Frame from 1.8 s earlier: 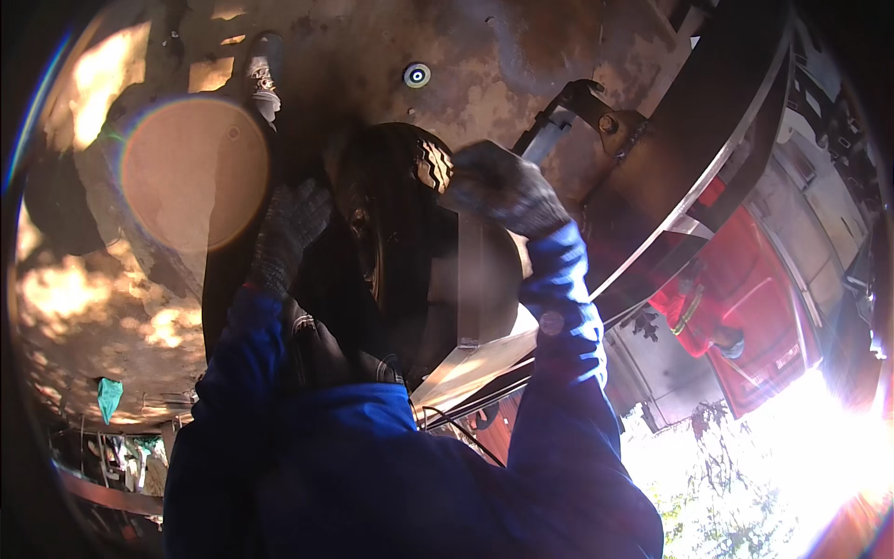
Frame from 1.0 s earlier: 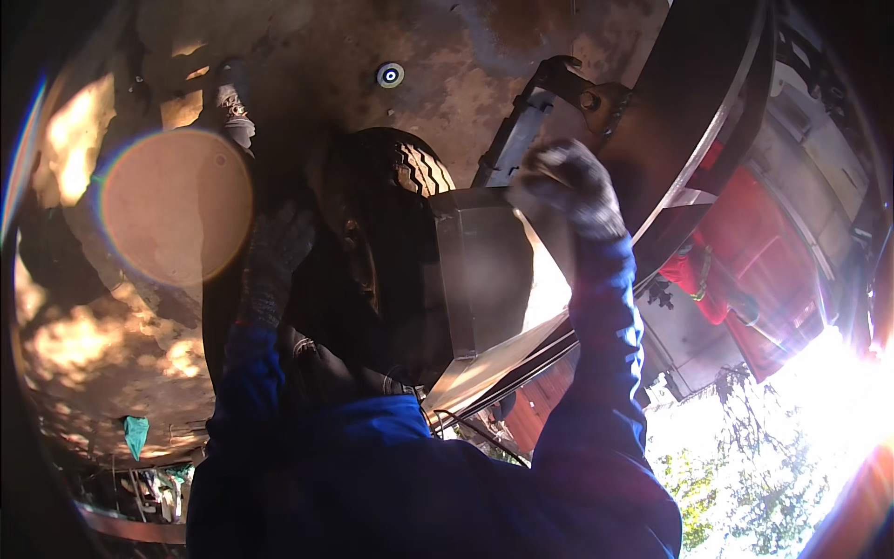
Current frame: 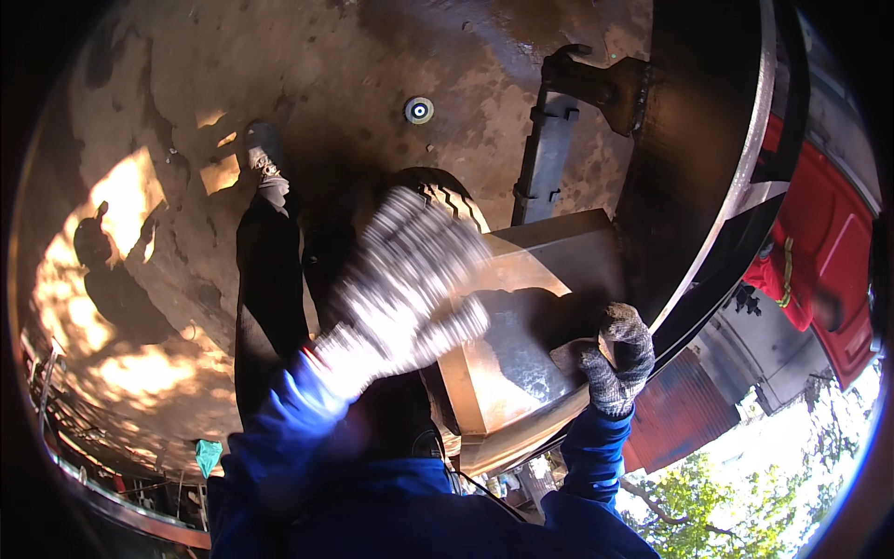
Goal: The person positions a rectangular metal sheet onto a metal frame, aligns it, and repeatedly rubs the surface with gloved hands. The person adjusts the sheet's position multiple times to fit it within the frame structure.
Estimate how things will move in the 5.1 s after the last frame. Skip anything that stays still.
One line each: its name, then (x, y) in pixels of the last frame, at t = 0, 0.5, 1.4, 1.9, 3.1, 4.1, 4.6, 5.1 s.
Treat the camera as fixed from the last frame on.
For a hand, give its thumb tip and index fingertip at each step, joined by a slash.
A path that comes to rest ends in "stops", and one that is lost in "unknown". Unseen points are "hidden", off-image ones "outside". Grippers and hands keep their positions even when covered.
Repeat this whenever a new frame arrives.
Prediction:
small tan piece of sandpaper: (576, 355) (577, 357) (498, 241) (499, 264) (451, 259) (486, 259) (511, 258) (547, 246)
left hand: (464, 306)/(476, 248) (418, 187)/(430, 160) (392, 249)/(415, 232) (398, 232)/(426, 224) (387, 225)/(435, 226) (390, 226)/(435, 223) (384, 228)/(426, 231) (389, 232)/(420, 239)
right hand: (575, 359)/(601, 333) (565, 363)/(592, 341) (496, 260)/(477, 207) (472, 254)/(452, 232) (462, 240)/(450, 230) (466, 256)/(452, 236) (479, 255)/(465, 230) (510, 239)/(501, 223)

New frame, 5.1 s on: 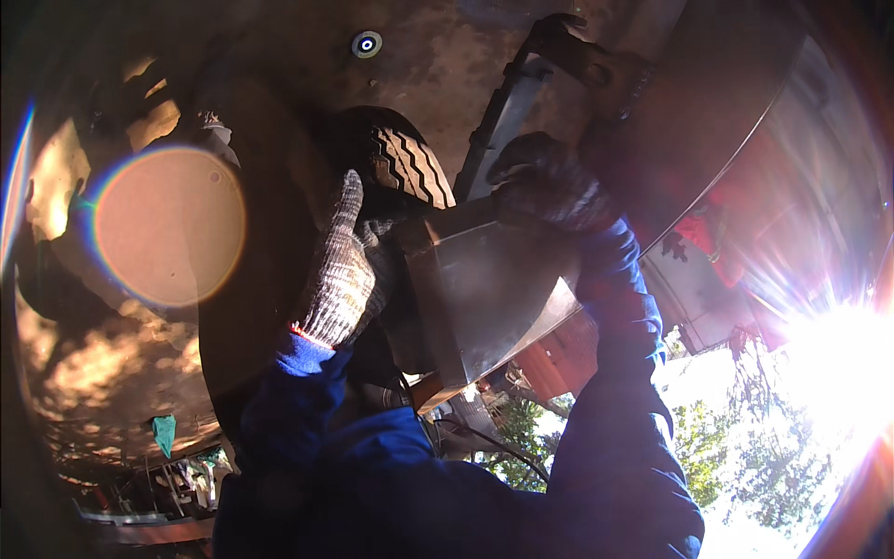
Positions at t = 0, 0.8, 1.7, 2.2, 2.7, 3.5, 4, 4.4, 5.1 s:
small tan piece of sandpaper: (517, 210) (476, 215) (357, 307) (442, 233) hidden hidden (514, 204) (515, 197) (532, 188)
left hand: (347, 193)/(377, 196) (364, 181)/(397, 198) (322, 207)/(340, 181) (408, 341)/(424, 257) (496, 195)/(530, 186) (494, 177)/(531, 166) (529, 210)/(539, 171) (525, 212)/(536, 163) (531, 218)/(547, 165)
right hand: (479, 201)/(471, 184) (490, 205)/(482, 183) (378, 353)/(392, 301) (409, 371)/(436, 296) (525, 367)/(531, 337) (504, 384)/(512, 364) (500, 382)/(513, 361) (495, 382)/(513, 363) (490, 380)/(512, 359)

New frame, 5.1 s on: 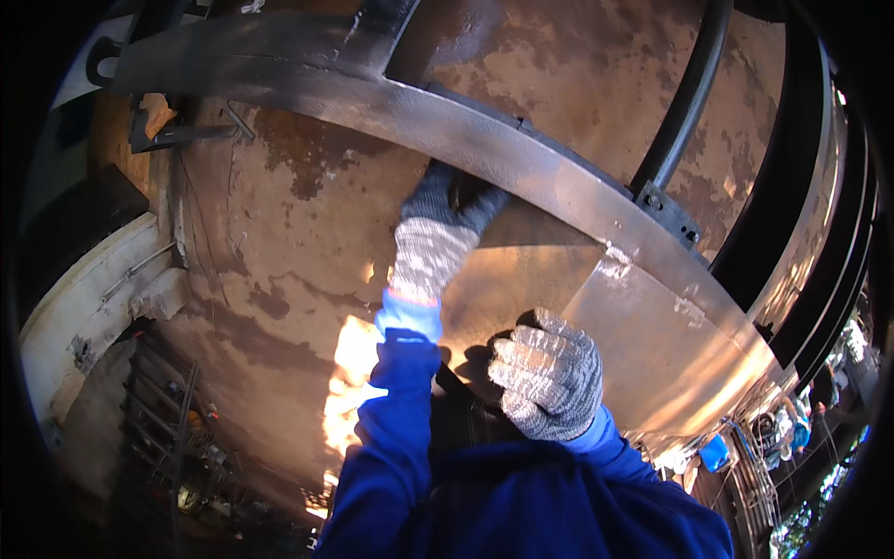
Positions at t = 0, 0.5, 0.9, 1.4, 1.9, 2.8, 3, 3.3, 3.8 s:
small tan piece of sandpaper: (465, 190) (468, 183) (472, 246) (456, 224) (447, 261) (426, 273) (425, 288) (440, 264) (457, 254)
left hand: (504, 202)/(469, 152) (509, 211)/(455, 153) (516, 247)/(457, 177) (498, 256)/(444, 190) (496, 275)/(441, 212) (449, 279)/(427, 230) (458, 291)/(430, 235) (474, 275)/(439, 212) (503, 284)/(454, 195)
right hand: (500, 395)/(492, 370) (504, 388)/(496, 371) (508, 388)/(496, 367) (507, 384)/(499, 362) (504, 385)/(497, 363) (503, 390)/(494, 370) (508, 393)/(497, 371) (504, 394)/(494, 374) (518, 367)/(529, 329)

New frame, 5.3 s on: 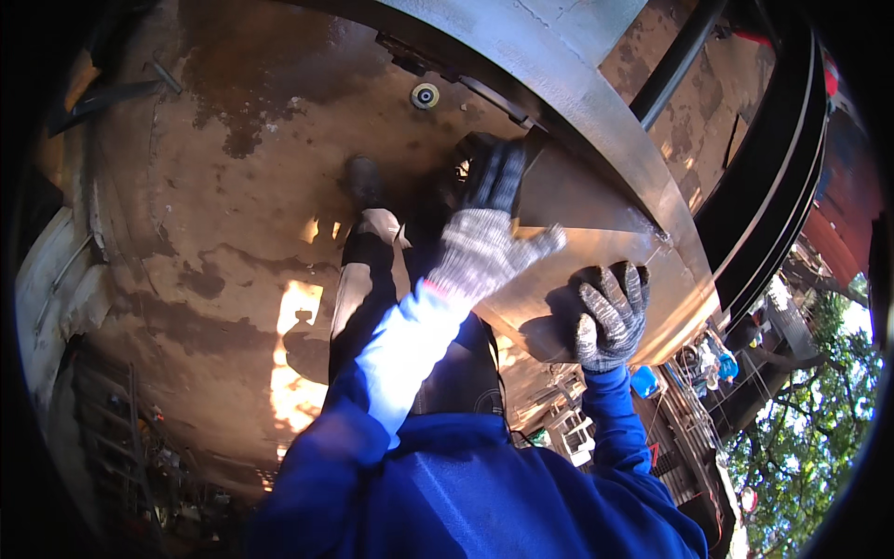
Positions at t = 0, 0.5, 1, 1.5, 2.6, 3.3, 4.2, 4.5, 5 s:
small tan piece of sandpaper: (514, 221) (470, 269) (514, 221) (517, 240) hidden hidden hidden hidden (487, 270)
left hand: (553, 264)/(506, 178) (511, 301)/(477, 227) (551, 255)/(512, 172) (549, 270)/(512, 183) (573, 218)/(537, 127) (582, 223)/(540, 131) (587, 221)/(540, 135) (585, 231)/(538, 142) (525, 299)/(485, 225)

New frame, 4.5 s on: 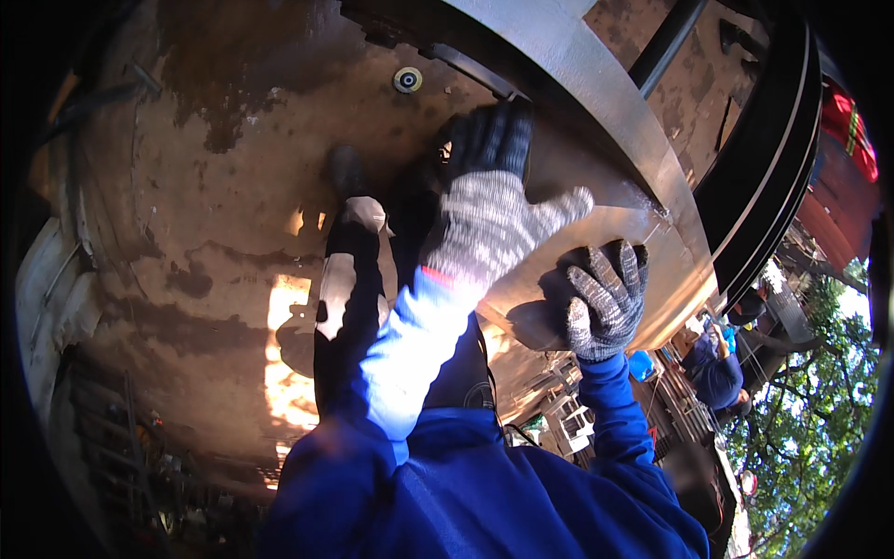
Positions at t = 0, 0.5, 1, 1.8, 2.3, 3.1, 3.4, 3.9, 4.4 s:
small tan piece of sandpaper: hidden (469, 249) (470, 216) (439, 226) (434, 235) (442, 225) (442, 221) (435, 231) (441, 222)
left hand: (573, 204)/(517, 109) (512, 279)/(464, 202) (504, 255)/(459, 179) (433, 277)/(431, 233) (435, 272)/(433, 234) (429, 260)/(432, 224) (427, 254)/(432, 218) (427, 257)/(433, 223) (426, 258)/(436, 215)
right hand: (565, 299)/(568, 273) (567, 301)/(570, 274) (575, 302)/(576, 271) (584, 297)/(582, 265) (583, 297)/(581, 264) (585, 296)/(583, 262) stops

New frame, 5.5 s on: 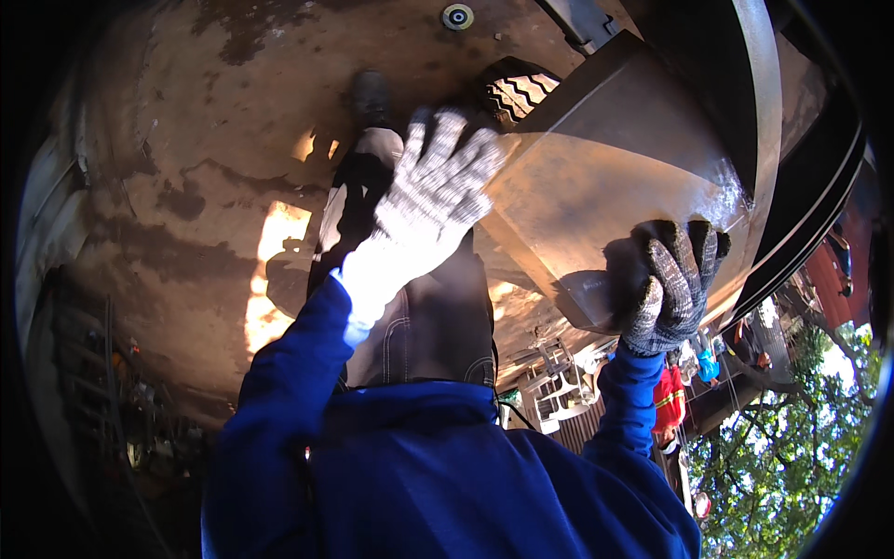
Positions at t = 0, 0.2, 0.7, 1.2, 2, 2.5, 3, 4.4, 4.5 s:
small tan piece of sandpaper: (503, 152) (472, 167) (501, 148) (493, 148) (494, 151) (388, 155) (438, 154) (298, 140) (307, 141)
left hand: (476, 196)/(497, 149) (467, 218)/(480, 166) (487, 207)/(487, 153) (497, 210)/(484, 156) (492, 206)/(485, 152) (403, 236)/(395, 186) (447, 181)/(447, 141) (280, 154)/(277, 116) (296, 161)/(295, 118)
right hand: (652, 278)/(655, 237) (651, 277)/(655, 237) (650, 276)/(652, 236) (648, 276)/(651, 239) (647, 277)/(651, 240) (654, 283)/(656, 241) (653, 283)/(653, 245) (609, 290)/(659, 254) (589, 309)/(654, 265)

